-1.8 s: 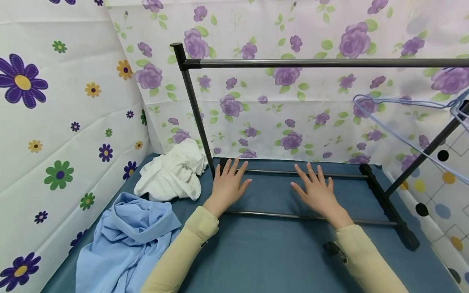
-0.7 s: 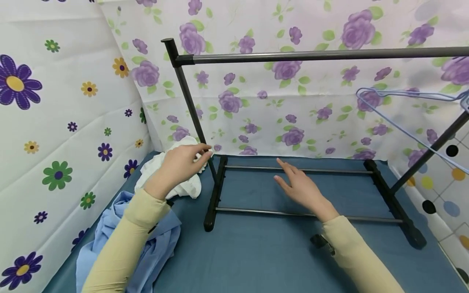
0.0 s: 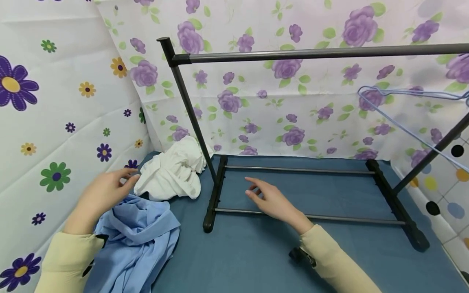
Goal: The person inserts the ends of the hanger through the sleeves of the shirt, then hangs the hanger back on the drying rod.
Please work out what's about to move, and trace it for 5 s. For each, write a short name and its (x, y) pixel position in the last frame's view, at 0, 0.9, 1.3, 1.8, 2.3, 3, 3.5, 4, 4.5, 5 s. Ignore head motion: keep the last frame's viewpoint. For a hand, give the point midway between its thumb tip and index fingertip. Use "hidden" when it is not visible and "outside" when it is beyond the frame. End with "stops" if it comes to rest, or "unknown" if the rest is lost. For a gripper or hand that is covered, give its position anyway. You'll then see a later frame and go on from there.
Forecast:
light blue button-up shirt: (133, 242) (133, 242) (136, 240) (148, 239) (162, 240) (170, 236) (173, 229) (197, 206) (222, 177) (254, 138)
left hand: (140, 173) (121, 199) (126, 200) (144, 199) (164, 200) (177, 198) (187, 180) (211, 154) (230, 126) (246, 99)
right hand: (243, 185) (199, 203) (185, 217) (185, 221) (185, 224) (184, 219) (189, 201) (211, 173) (234, 146) (261, 119)

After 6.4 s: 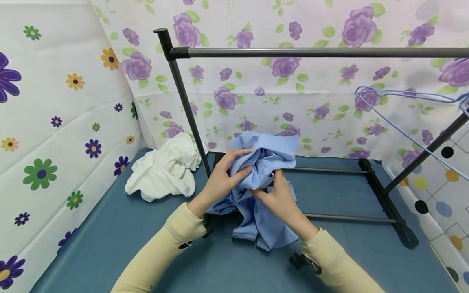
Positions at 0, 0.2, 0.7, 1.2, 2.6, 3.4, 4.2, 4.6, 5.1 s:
light blue button-up shirt: (260, 181) (258, 189) (258, 203) (257, 203) (258, 205) (258, 205) (256, 208) stops
left hand: (248, 160) (249, 168) (253, 184) (251, 185) (223, 185) (236, 214) (252, 225) (256, 227) (259, 235)
right hand: (255, 172) (253, 183) (252, 199) (252, 200) (291, 154) (256, 159) (256, 177) (252, 179) (249, 184)

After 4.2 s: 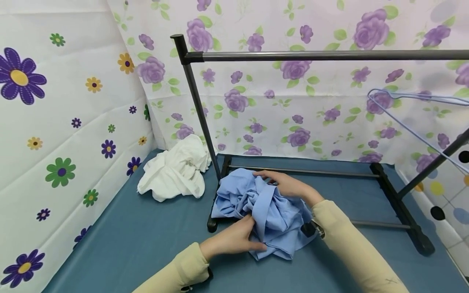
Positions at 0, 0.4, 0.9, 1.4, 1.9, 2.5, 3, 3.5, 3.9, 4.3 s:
light blue button-up shirt: (265, 210) (265, 212) (265, 212) (265, 213) (266, 211) (269, 209) (271, 206) (273, 204) (276, 201) (278, 201)
left hand: (261, 227) (265, 229) (268, 237) (263, 241) (261, 236) (255, 226) (248, 219) (241, 210) (235, 200) (230, 191)
right hand: (265, 178) (261, 180) (258, 186) (258, 186) (265, 182) (281, 178) (293, 178) (300, 180) (306, 180) (312, 180)

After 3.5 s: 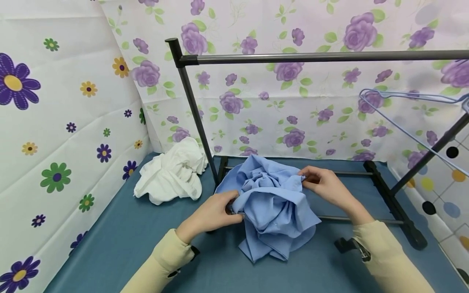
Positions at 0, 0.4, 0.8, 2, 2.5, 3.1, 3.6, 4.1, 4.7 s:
light blue button-up shirt: (269, 203) (272, 200) (274, 200) (273, 190) (268, 189) (270, 194) (269, 204) (270, 211) (270, 216)
left hand: (237, 210) (232, 201) (227, 192) (206, 164) (196, 155) (203, 159) (210, 167) (219, 177) (228, 188)
right hand: (295, 179) (301, 179) (307, 179) (323, 162) (331, 155) (327, 166) (317, 177) (312, 183) (305, 191)

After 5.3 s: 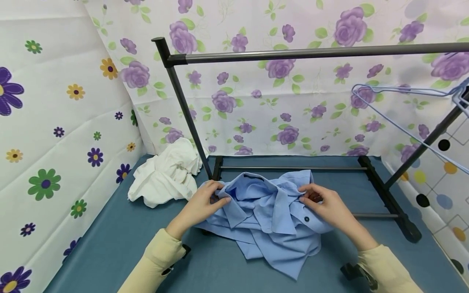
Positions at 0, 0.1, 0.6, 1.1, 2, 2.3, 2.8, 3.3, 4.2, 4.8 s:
left hand: (226, 194) (226, 193) (220, 185) (220, 186) (234, 196) (235, 198) (231, 197) (224, 186) (210, 171) (203, 159)
right hand: (296, 195) (296, 194) (301, 180) (284, 183) (267, 194) (268, 196) (270, 195) (275, 186) (286, 169) (293, 158)

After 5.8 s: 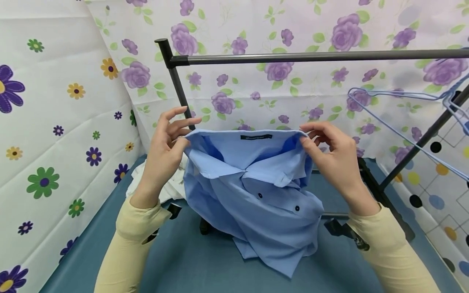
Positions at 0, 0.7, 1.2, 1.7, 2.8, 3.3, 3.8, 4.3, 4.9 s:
light blue button-up shirt: (256, 194) (259, 212) (258, 215) (259, 211) (261, 187) (256, 159) (262, 155) (262, 190) (262, 201)
left hand: (186, 124) (220, 166) (222, 172) (211, 161) (204, 130) (204, 88) (210, 74) (221, 129) (224, 153)
right hand: (297, 134) (278, 161) (272, 169) (270, 162) (292, 128) (324, 76) (335, 63) (300, 120) (292, 140)

